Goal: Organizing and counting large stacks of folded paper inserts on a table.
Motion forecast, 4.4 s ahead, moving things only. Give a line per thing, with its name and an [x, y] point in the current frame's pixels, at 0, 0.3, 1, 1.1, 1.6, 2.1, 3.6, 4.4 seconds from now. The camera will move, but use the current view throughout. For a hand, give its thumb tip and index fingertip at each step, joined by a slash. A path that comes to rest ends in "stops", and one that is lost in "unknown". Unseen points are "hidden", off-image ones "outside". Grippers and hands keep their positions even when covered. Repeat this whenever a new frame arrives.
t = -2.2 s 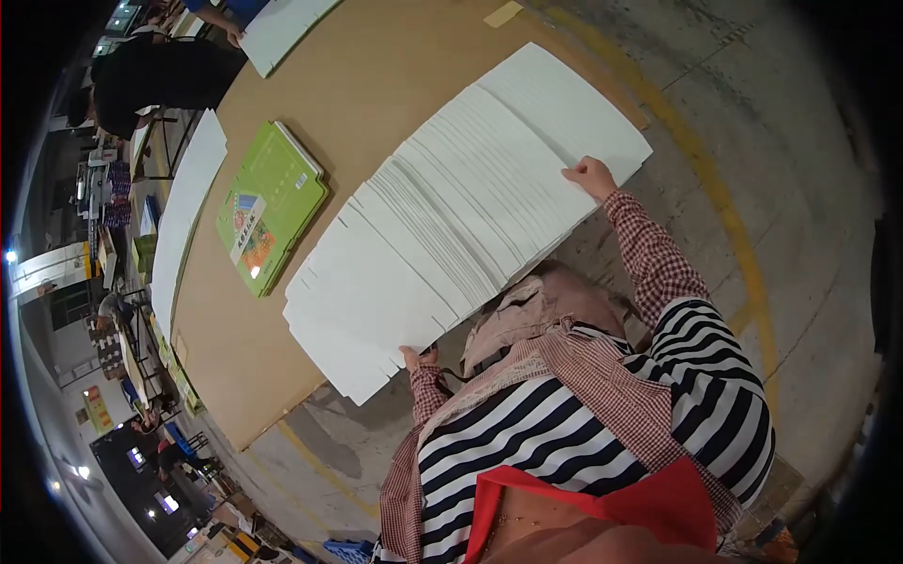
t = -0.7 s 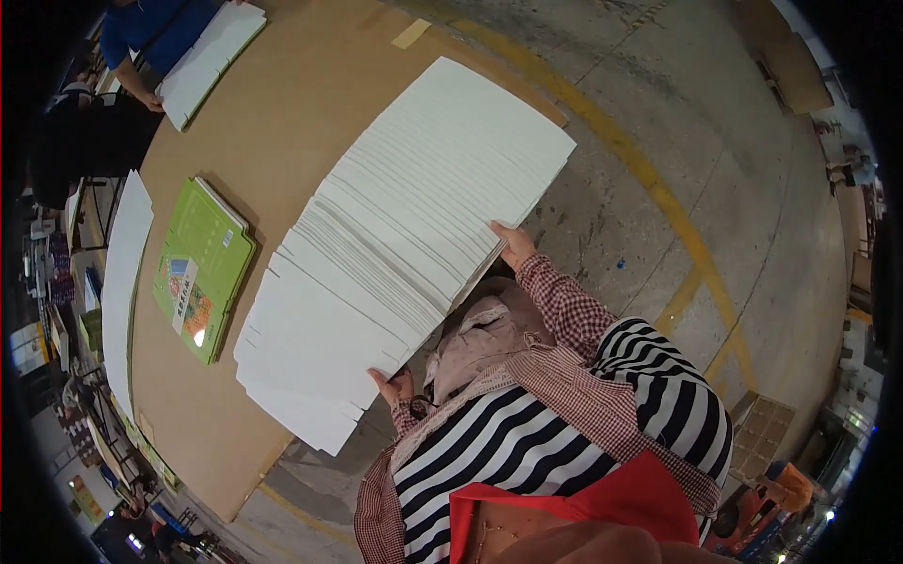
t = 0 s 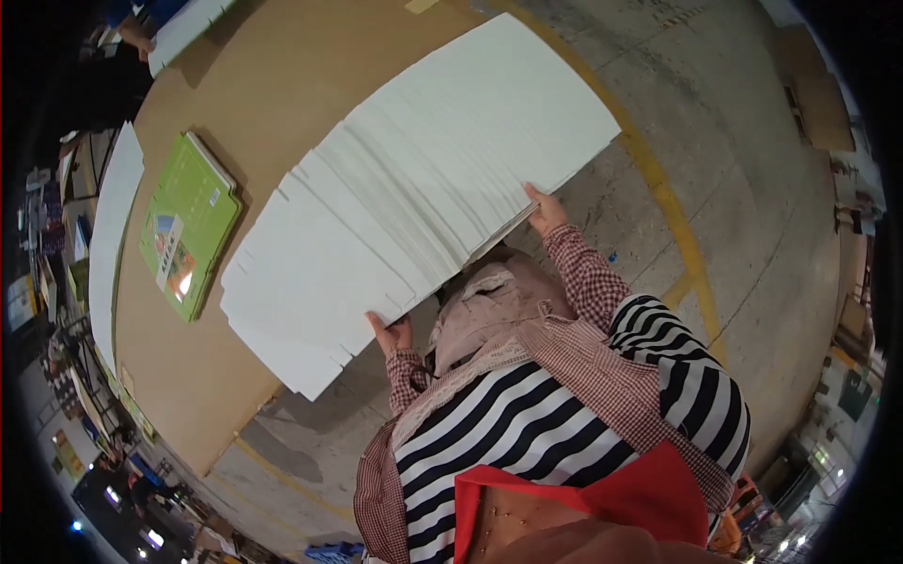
fanned stack of white paper inserts: [416, 197] [408, 203] [397, 206] [399, 207] [396, 208] [388, 210] stops
left hand: [366, 315]/[373, 303] [365, 316]/[373, 303] [338, 346]/[349, 333] [340, 346]/[351, 333] [341, 342]/[350, 327] [341, 342]/[349, 329] [343, 340]/[353, 329] [342, 340]/[357, 332]
right hand: [527, 185]/[521, 185] [541, 186]/[533, 189] [494, 201]/[497, 193] [495, 197]/[501, 191] [484, 184]/[497, 190] [475, 197]/[482, 196] [459, 210]/[471, 214] [471, 215]/[477, 218]

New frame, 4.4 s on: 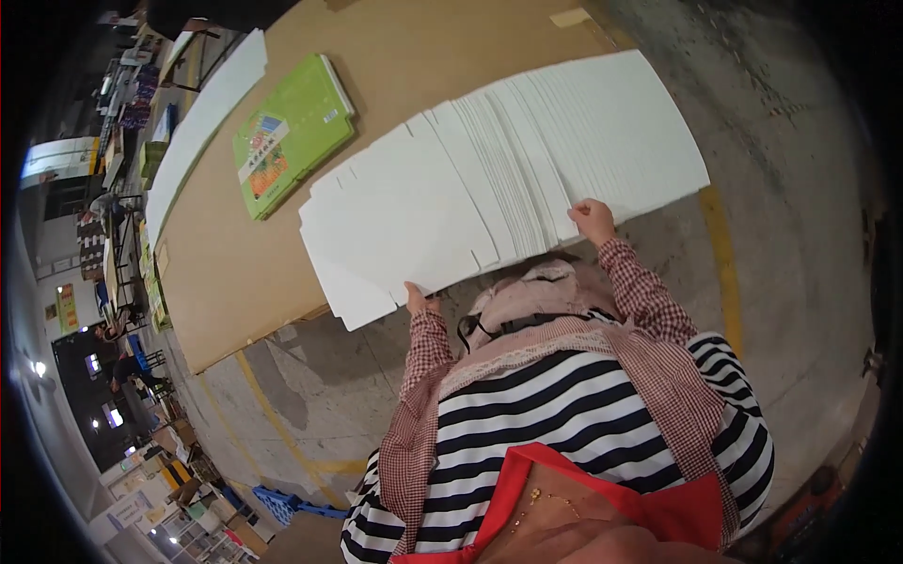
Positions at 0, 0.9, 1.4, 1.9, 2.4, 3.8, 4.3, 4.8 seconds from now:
left hand: [403, 282]/[417, 282] [402, 280]/[417, 279] [400, 282]/[414, 276] [405, 281]/[418, 277] [404, 282]/[417, 282] [389, 291]/[402, 288] stops
right hand: [571, 210]/[574, 215] [573, 200]/[578, 201] [563, 187]/[569, 196] [570, 203]/[572, 205] [556, 193]/[569, 204] [560, 199]/[569, 197] [561, 194]/[574, 205] [553, 204]/[562, 207]

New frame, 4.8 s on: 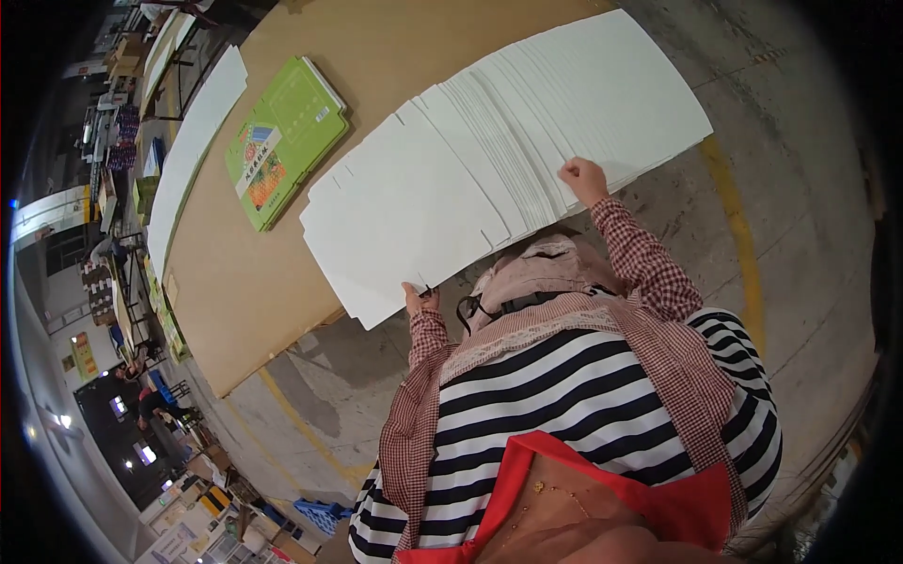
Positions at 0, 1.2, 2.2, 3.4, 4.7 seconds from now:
left hand: [403, 281]/[416, 276] [404, 284]/[419, 279] [439, 101]/[428, 95] [442, 296]/[454, 259] unknown
right hand: [562, 173]/[571, 176] [549, 181]/[566, 191] [563, 182]/[567, 183] [551, 203]/[551, 190] [526, 217]/[534, 206]

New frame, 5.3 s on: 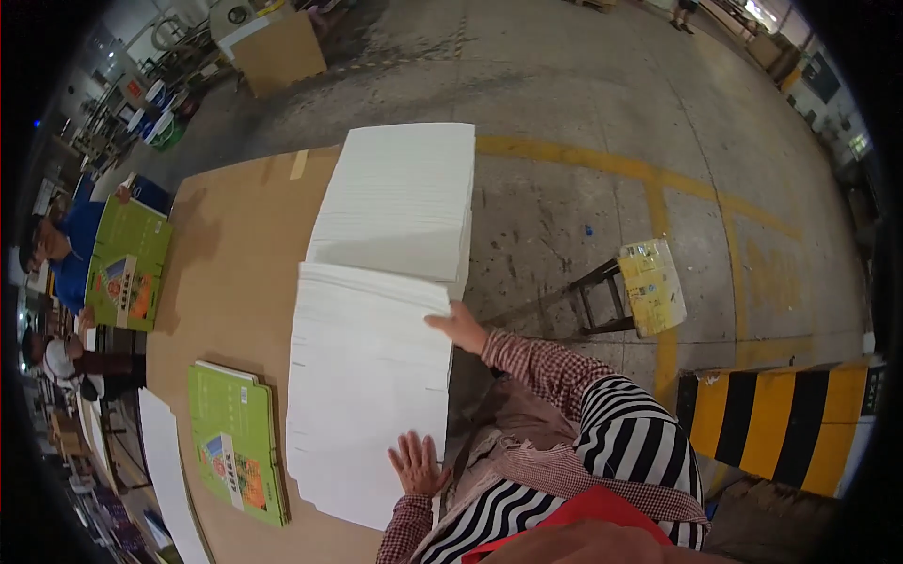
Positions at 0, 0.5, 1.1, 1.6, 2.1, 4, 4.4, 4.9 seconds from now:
fanned stack of white paper inserts: [378, 317] [374, 320] [378, 312] [375, 313] [377, 317] [385, 299] [376, 326] [377, 326]
left hand: [450, 469]/[426, 439] [446, 471]/[422, 446] [445, 473]/[420, 448] [447, 479]/[419, 452] [445, 462]/[416, 444] [424, 346]/[428, 351] [410, 494]/[422, 486] [410, 487]/[421, 474]
right hand: [430, 321]/[430, 306] [427, 330]/[426, 309] [431, 317]/[429, 306] [430, 308]/[425, 298] [422, 327]/[422, 309] [416, 302]/[422, 301] [416, 290]/[429, 286] [416, 274]/[431, 278]

